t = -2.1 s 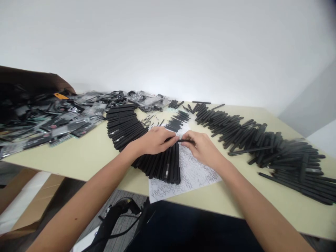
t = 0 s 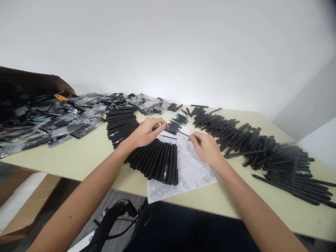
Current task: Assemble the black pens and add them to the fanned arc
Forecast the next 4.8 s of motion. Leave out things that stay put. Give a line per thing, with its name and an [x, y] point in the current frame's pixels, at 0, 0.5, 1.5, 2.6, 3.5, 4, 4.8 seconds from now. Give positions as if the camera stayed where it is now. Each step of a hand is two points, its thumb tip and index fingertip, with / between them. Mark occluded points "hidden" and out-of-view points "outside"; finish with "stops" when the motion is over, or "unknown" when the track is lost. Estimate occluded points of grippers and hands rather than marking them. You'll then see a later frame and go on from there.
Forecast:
black pen barrel: [159, 126] [160, 132] [156, 126] [157, 131] [159, 132] [160, 134] [156, 127]
thin black pen refill: [184, 134] [180, 137] [183, 133] [179, 137] [173, 137] stops
left hand: [166, 126]/[167, 129] [172, 135]/[166, 135] [165, 127]/[163, 127] [162, 132]/[156, 136] [164, 133]/[163, 134] [165, 134]/[163, 135] [162, 125]/[156, 133]
right hand: [192, 137]/[189, 142] [186, 138]/[185, 146] [191, 136]/[189, 139] [190, 141]/[189, 141] [189, 139]/[183, 137] [192, 140]/[187, 139] [193, 139]/[193, 142]

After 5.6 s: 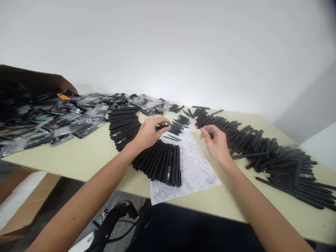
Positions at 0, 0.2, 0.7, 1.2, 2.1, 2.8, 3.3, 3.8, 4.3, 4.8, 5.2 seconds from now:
black pen barrel: [162, 127] [161, 126] [162, 127] [161, 127] [166, 132] [165, 134] [167, 138] [167, 135] [169, 138] [173, 139] [173, 140]
black pen cap: [210, 134] [211, 134] [210, 135] [211, 135] [201, 138] [197, 137] [196, 141] [195, 138] [188, 142] [190, 143] [186, 144]
left hand: [170, 128]/[171, 125] [169, 126]/[170, 125] [169, 127]/[171, 125] [167, 127]/[171, 126] [176, 136]/[178, 134] [174, 135]/[175, 136] [178, 139]/[179, 141] [177, 138]/[177, 134] [177, 143]/[177, 140] [179, 145]/[179, 140] [179, 144]/[180, 142]
right hand: [203, 129]/[202, 133] [203, 129]/[202, 133] [202, 130]/[201, 134] [203, 129]/[202, 134] [193, 134]/[194, 141] [192, 138]/[189, 133] [187, 140]/[185, 138] [191, 142]/[187, 139] [186, 145]/[180, 140] [185, 144]/[183, 143] [186, 140]/[183, 145]

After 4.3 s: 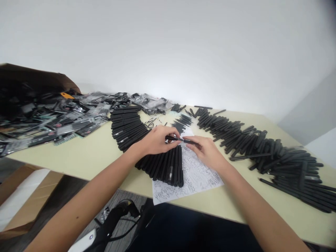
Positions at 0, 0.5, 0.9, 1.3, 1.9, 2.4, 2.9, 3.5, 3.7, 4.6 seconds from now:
black pen barrel: [172, 138] [175, 139] [175, 139] [176, 135] [176, 135] [175, 133] [175, 133] [180, 135] [163, 122] [120, 110]
black pen cap: [191, 142] [193, 143] [189, 143] [194, 137] [195, 136] [191, 134] [191, 135] [194, 138] [174, 122] hidden
left hand: [179, 143]/[180, 140] [181, 144]/[182, 140] [181, 144]/[182, 141] [179, 139]/[179, 136] [180, 138]/[179, 135] [180, 136]/[178, 134] [180, 137]/[178, 134] [179, 136]/[183, 130] [165, 123]/[166, 121] [125, 112]/[121, 112]
right hand: [188, 144]/[182, 140] [188, 144]/[185, 143] [188, 140]/[185, 145] [197, 132]/[197, 143] [198, 130]/[196, 141] [196, 132]/[193, 137] [195, 133]/[195, 139] [197, 131]/[195, 147] [200, 128]/[194, 138] [195, 134]/[191, 145]

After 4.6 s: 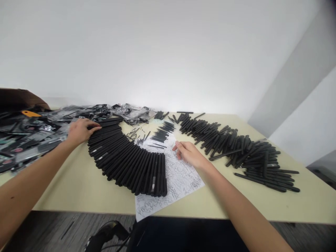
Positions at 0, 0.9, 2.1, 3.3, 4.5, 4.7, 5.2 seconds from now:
black pen barrel: hidden hidden [162, 142] [157, 150] [155, 153] stops
black pen cap: hidden hidden [174, 147] [170, 152] stops
left hand: [104, 127]/[100, 127] [143, 118]/[145, 120] [158, 147]/[160, 137] [163, 153]/[161, 151] [162, 154]/[159, 158] [162, 152]/[157, 158] [163, 154]/[160, 157]
right hand: [176, 142]/[174, 152] [199, 141]/[199, 142] [175, 147]/[171, 146] [168, 153]/[165, 152] [167, 155]/[165, 159] [167, 154]/[164, 154] [167, 155]/[165, 154]

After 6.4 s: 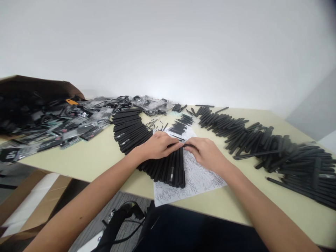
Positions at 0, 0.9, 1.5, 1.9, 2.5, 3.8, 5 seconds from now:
black pen barrel: [174, 145] [176, 144] [175, 145] [174, 139] [166, 140] [168, 138] [162, 132]
black pen cap: [190, 146] [189, 145] [193, 144] [196, 141] [201, 141] [198, 142] [204, 142]
left hand: [182, 145]/[172, 150] [183, 148]/[181, 143] [181, 143]/[173, 150] [177, 140]/[182, 138] [173, 140]/[170, 141] [177, 138]/[176, 139] [167, 134]/[167, 134]
right hand: [186, 147]/[184, 149] [187, 146]/[185, 149] [186, 146]/[186, 145] [193, 141]/[187, 140] [195, 139]/[194, 143] [191, 140]/[190, 144] [200, 142]/[198, 143]

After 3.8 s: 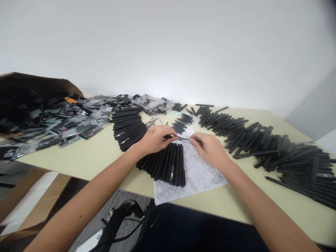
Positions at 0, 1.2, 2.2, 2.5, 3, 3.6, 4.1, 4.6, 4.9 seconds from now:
black pen barrel: [168, 137] [162, 131] [165, 139] [164, 140] [164, 135] [162, 127] stops
black pen cap: [198, 141] [204, 141] [202, 142] [201, 142] [198, 142] [207, 134] stops
left hand: [177, 137]/[177, 138] [167, 133]/[167, 133] [176, 140]/[173, 138] [177, 142]/[173, 135] [174, 135]/[170, 135] [167, 129]/[168, 127] [168, 130]/[171, 128] [168, 132]/[169, 129] [168, 133]/[170, 132]
right hand: [192, 139]/[190, 143] [200, 141]/[198, 143] [199, 143]/[198, 145] [198, 143]/[197, 145] [199, 143]/[196, 144] [207, 136]/[201, 135] stops

